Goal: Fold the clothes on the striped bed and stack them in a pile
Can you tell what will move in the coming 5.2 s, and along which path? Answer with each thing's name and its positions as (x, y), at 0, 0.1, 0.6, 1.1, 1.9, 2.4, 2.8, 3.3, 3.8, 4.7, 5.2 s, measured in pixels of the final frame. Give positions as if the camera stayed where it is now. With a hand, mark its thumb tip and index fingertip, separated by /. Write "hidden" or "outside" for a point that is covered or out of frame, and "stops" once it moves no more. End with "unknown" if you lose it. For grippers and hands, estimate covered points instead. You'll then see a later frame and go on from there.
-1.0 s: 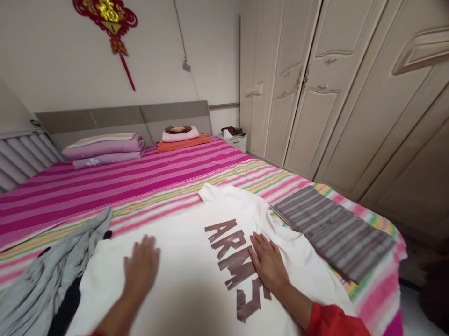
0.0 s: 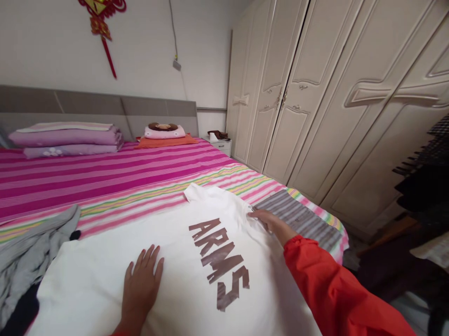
white T-shirt with ARMS print: (186, 271) (187, 270) (187, 277) (187, 277) (187, 277) (187, 277) (187, 277) (187, 277) (180, 287) (167, 256) (166, 260)
left hand: (157, 262)/(158, 248) (158, 262)/(158, 248) (157, 262)/(158, 248) (159, 260)/(158, 247) (169, 270)/(165, 257) outside/(49, 334) outside outside outside outside (187, 303)/(187, 281)
right hand: (250, 213)/(251, 213) (255, 210)/(254, 208) (220, 226)/(216, 215) (234, 264)/(226, 248) (258, 264)/(255, 248) (258, 264)/(256, 248) (258, 264)/(256, 248) (296, 314)/(289, 286) outside (241, 201)/(238, 205) (194, 293)/(187, 276)

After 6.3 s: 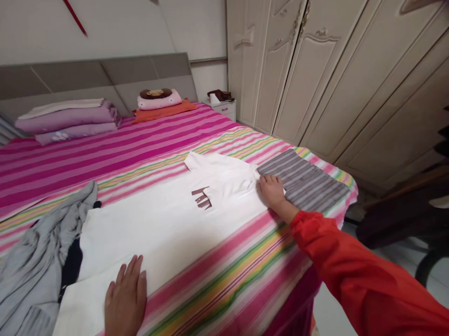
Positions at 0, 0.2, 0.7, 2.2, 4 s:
white T-shirt with ARMS print: (179, 217) (178, 218) (188, 218) (195, 251) (201, 249)
left hand: (142, 276)/(140, 256) (142, 274)/(140, 256) (92, 292)/(95, 276) (183, 304)/(186, 276) (111, 236)/(124, 219)
right hand: (255, 186)/(256, 183) (230, 221)/(223, 209) (256, 202)/(251, 192) (240, 261)/(227, 245) (219, 183)/(218, 173)

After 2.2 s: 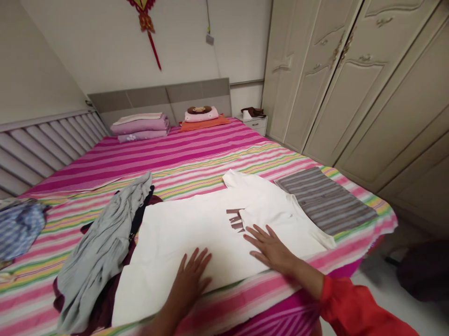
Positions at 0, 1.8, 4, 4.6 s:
white T-shirt with ARMS print: (217, 233) (220, 237) (231, 249) (228, 248)
left hand: (202, 274)/(207, 254) (159, 211)/(167, 202) unknown
right hand: (253, 252)/(243, 237) (242, 188)/(242, 179) (265, 215)/(268, 208) (265, 216)/(267, 207)

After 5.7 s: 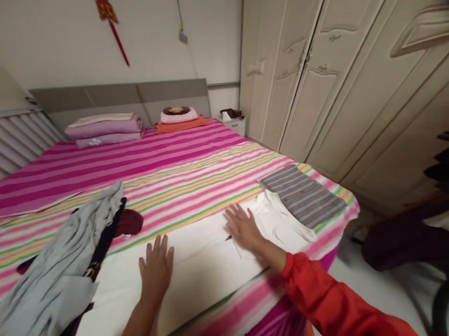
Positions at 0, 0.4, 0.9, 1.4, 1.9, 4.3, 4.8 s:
white T-shirt with ARMS print: (207, 257) (207, 257) (207, 253) (208, 254) (208, 262) (179, 287) (179, 281)
left hand: (166, 249)/(163, 237) (159, 257)/(152, 244) (160, 256)/(153, 244) (160, 257)/(153, 246) (159, 258)/(154, 246) (169, 257)/(190, 248) (194, 250)/(192, 246)
right hand: (231, 222)/(228, 210) (262, 200)/(258, 195) (280, 225)/(281, 232) (255, 228)/(256, 214) (272, 222)/(272, 212) (220, 290)/(213, 252) (216, 231)/(215, 218)

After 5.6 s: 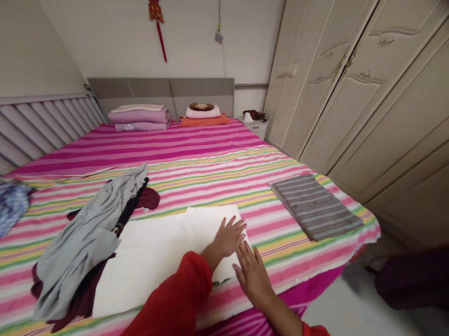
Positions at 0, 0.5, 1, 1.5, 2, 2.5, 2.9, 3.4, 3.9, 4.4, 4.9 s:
white T-shirt with ARMS print: (184, 252) (184, 252) (184, 252) (181, 261) (184, 263) (157, 265) (162, 262) stops
left hand: (246, 234)/(250, 227) (231, 209)/(231, 200) (197, 211)/(195, 201) (206, 228)/(198, 219) (209, 227)/(206, 221) (127, 241)/(160, 240) (154, 244)/(155, 247) (159, 246)/(165, 233) (156, 236)/(159, 224) (143, 246)/(145, 233) (142, 246)/(145, 233)
right hand: (235, 264)/(232, 244) (247, 280)/(246, 256) (250, 275)/(246, 258) (233, 237)/(233, 233) (230, 238)/(232, 220) (137, 257)/(150, 221) (165, 276)/(163, 257) (156, 283)/(150, 263) (171, 243)/(174, 229) (189, 218)/(191, 209) (169, 326)/(156, 313)

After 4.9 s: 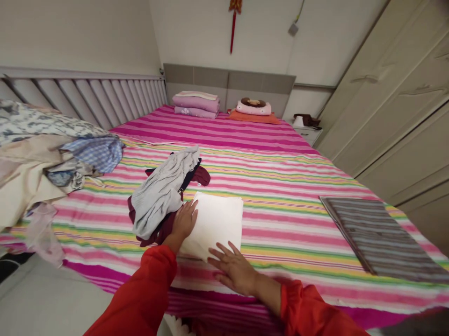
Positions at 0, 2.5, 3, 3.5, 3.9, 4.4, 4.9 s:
white T-shirt with ARMS print: (214, 227) (398, 230) (400, 232) (386, 233) stops
light grey garment: (163, 189) (163, 189) (163, 189) (163, 189) (163, 189) (163, 188) (201, 206)
left hand: (196, 210)/(197, 201) (243, 217)/(238, 207) (240, 218)/(237, 209) (241, 219)/(240, 209) (216, 219)/(217, 214) (145, 215)/(145, 218) (232, 260)/(229, 255)
right hand: (217, 278)/(207, 264) (418, 220)/(408, 211) (357, 210)/(359, 207) unknown

